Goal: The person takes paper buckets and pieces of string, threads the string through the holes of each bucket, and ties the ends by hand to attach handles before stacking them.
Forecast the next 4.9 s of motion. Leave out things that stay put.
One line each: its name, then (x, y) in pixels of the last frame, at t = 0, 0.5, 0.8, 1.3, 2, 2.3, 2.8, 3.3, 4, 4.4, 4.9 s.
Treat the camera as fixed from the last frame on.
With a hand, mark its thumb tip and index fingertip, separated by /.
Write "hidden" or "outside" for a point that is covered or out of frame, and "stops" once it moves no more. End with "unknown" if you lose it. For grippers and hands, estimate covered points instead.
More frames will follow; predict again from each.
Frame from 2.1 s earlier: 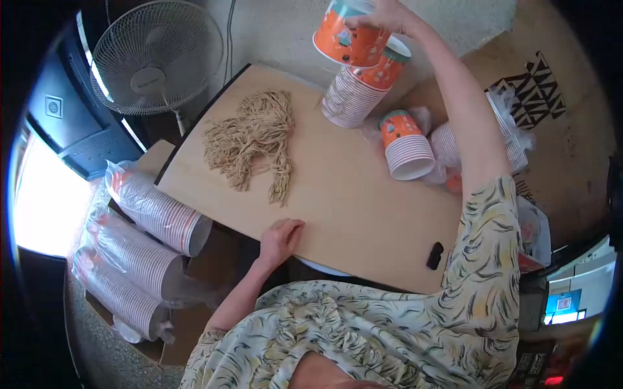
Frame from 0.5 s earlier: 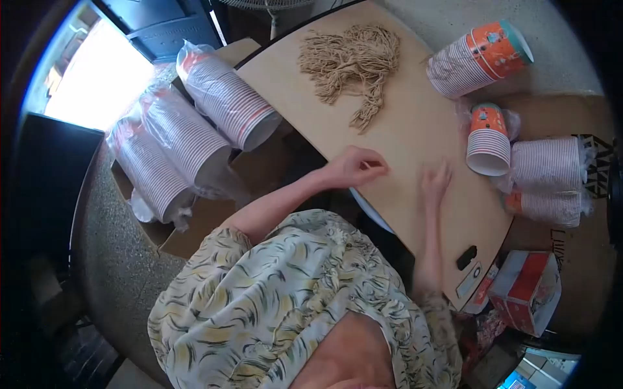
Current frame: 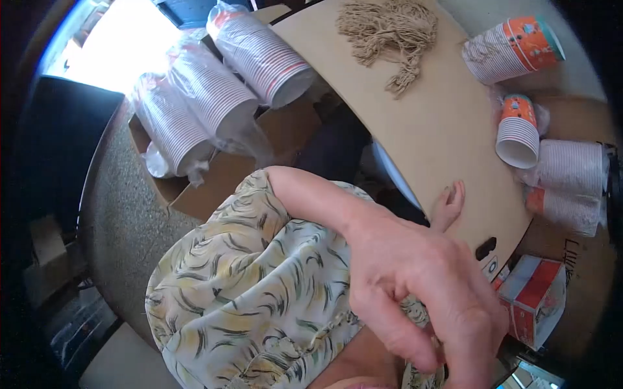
orange paper bucket with teal base: (517, 152) (517, 152) (517, 152) (519, 153) (527, 172) (521, 193) (469, 175) (467, 183) (453, 157) stops
left hand: (421, 376)/outside (421, 357)/(426, 371) (447, 304)/(458, 306) (487, 179)/(491, 178) (519, 141)/(529, 138) (516, 145)/(515, 141) (454, 141)/(463, 134) (463, 144)/(467, 139) (442, 107)/(442, 96) (464, 66)/(463, 64) (412, 83)/(413, 78)
right hand: (447, 189)/(456, 182) (448, 191)/(457, 184) (491, 185)/(491, 181) (529, 144)/(526, 140) (522, 172)/(517, 172) (503, 207)/(510, 203) (446, 193)/(493, 205) (472, 195)/(488, 189) (429, 181)/(449, 175) (437, 187)/(456, 183) (435, 189)/(445, 185)

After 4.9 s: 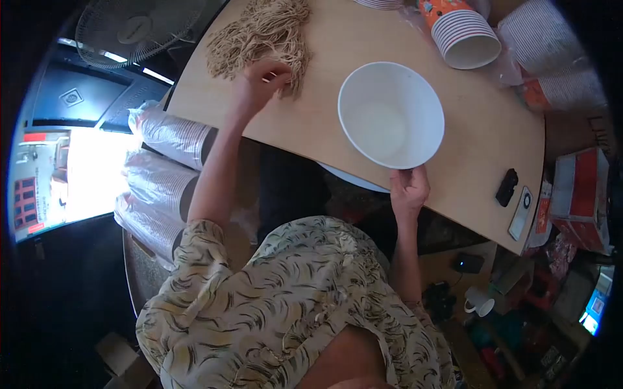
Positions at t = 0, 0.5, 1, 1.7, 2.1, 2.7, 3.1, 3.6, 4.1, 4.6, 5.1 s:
piece of tan string: hidden (289, 88) (337, 194) (374, 202) (427, 258) (402, 218) (396, 223) (410, 222) (403, 192) (404, 183) (406, 186)
left hand: (288, 75)/(287, 68) (287, 88)/(287, 82) (328, 187)/(334, 187) (368, 205)/(374, 199) (379, 226)/(385, 220) (402, 217)/(385, 219) (391, 217)/(382, 216) (374, 185)/(379, 173) (380, 165)/(380, 155) (383, 170)/(383, 158) (387, 176)/(387, 166)
right hand: (394, 165)/(405, 153) (396, 166)/(403, 154) (376, 191)/(370, 179) (379, 204)/(376, 197) (468, 262)/(470, 258) (399, 227)/(405, 227) (393, 227)/(398, 222) (412, 225)/(412, 224) (399, 192)/(407, 197) (397, 182)/(404, 185) (399, 186)/(407, 189)

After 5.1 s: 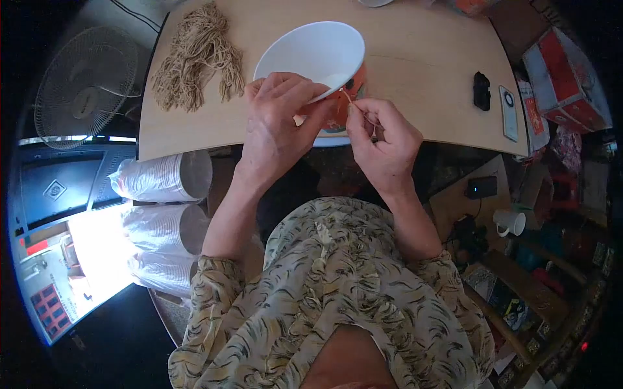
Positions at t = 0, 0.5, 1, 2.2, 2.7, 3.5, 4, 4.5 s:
orange paper bucket with teal base: (314, 70) (318, 73) (321, 77) (306, 69) (301, 67) stops
piece of tan string: (356, 108) (359, 111) (364, 121) (393, 103) (413, 106) (417, 105) (405, 104) (391, 110)
left hand: (330, 105)/(325, 95) (333, 113)/(332, 102) (346, 121)/(352, 109) (330, 108)/(321, 103) (417, 86)/(412, 104) (412, 96)/(404, 108) (386, 110)/(390, 106) (379, 111)/(380, 98)
right hand: (350, 111)/(358, 109) (351, 109)/(356, 110) (363, 115)/(369, 109) (433, 105)/(425, 108) (438, 101)/(432, 100) (428, 106)/(422, 104) (419, 99)/(413, 100) (397, 96)/(395, 99)

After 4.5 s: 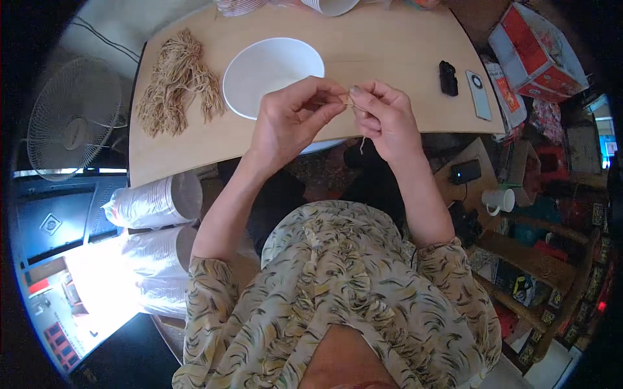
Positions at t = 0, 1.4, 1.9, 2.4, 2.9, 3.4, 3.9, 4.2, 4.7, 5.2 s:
piece of tan string: (352, 105) (332, 95) (331, 95) (338, 99) (335, 97) (333, 104) (329, 113) (335, 111) (331, 106) (339, 102)
left hand: (342, 108)/(341, 96) (325, 95)/(327, 94) (323, 97)/(327, 94) (330, 109)/(330, 99) (327, 102)/(329, 102) (324, 104)/(326, 102) (322, 111)/(323, 105) (322, 111)/(323, 104) (321, 107)/(323, 102) (322, 108)/(328, 88)
right hand: (356, 91)/(355, 95) (331, 108)/(336, 96) (338, 101)/(341, 97) (344, 99)/(343, 101) (355, 97)/(341, 103) (339, 104)/(337, 106) (333, 108)/(329, 105) (339, 107)/(336, 107) (336, 103)/(331, 101) (357, 92)/(354, 92)

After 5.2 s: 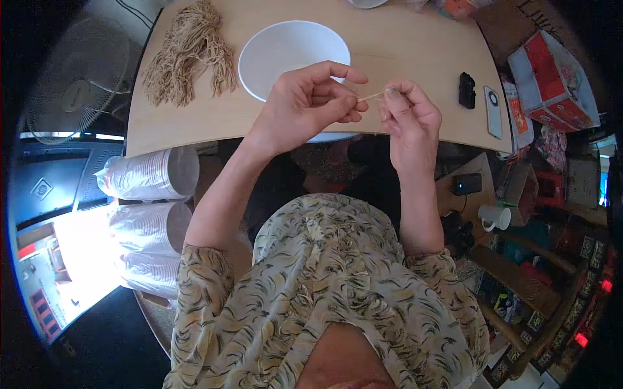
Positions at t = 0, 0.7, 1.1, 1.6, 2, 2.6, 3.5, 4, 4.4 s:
orange paper bucket with teal base: (294, 63) (281, 65) (293, 63) (309, 52) (309, 43) (312, 43) (294, 55) (282, 60) (284, 62)
piece of tan string: (370, 97) (390, 119) (417, 99) (429, 75) (404, 65) (367, 79) (326, 25) (313, 28) (314, 31)
left hand: (352, 100)/(361, 80) (325, 110)/(333, 102) (305, 111)/(306, 86) (304, 95)/(303, 86) (365, 68)/(363, 53) (350, 141)/(349, 136) (281, 69)/(282, 57) (273, 69)/(277, 61) (275, 74)/(280, 66)
right hand: (391, 90)/(386, 90) (433, 140)/(437, 142) (517, 139)/(506, 141) (514, 139)/(507, 138) (451, 105)/(438, 95) (375, 115)/(379, 88) (334, 21)/(333, 10) (313, 76)/(321, 75) (315, 79)/(323, 80)

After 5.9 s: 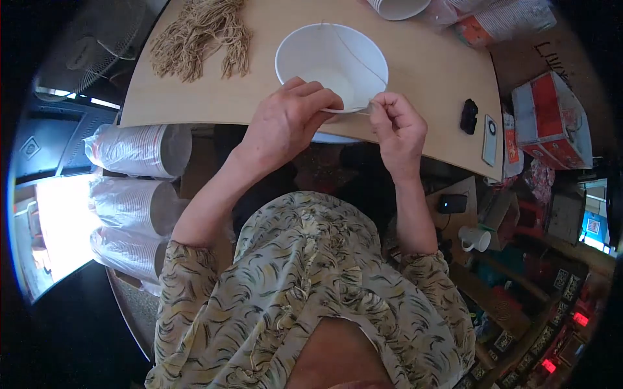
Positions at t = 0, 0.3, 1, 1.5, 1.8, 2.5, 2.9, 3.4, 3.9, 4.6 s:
orange paper bucket with teal base: (331, 72) (335, 69) (348, 73) stops
piece of tan string: (365, 67) (373, 74) (353, 85) (363, 83) (356, 79) (359, 81) (367, 79) (360, 82) (356, 83) (347, 85)
left hand: (327, 115)/(334, 107) (308, 104)/(316, 97) (351, 94)/(356, 103) (358, 82)/(365, 100) (347, 75)/(356, 92) (355, 88)/(360, 104) (350, 82)/(358, 89) (342, 88)/(346, 87) (343, 92)/(351, 83) (335, 91)/(340, 83)
right hand: (371, 106)/(371, 107) (385, 106)/(382, 107) (384, 99)/(384, 85) (367, 77)/(366, 66) (368, 101)/(362, 89) (372, 87)/(371, 74) (382, 83)/(382, 73) (376, 81)/(369, 83) (363, 73)/(356, 74) (353, 78)/(347, 81)

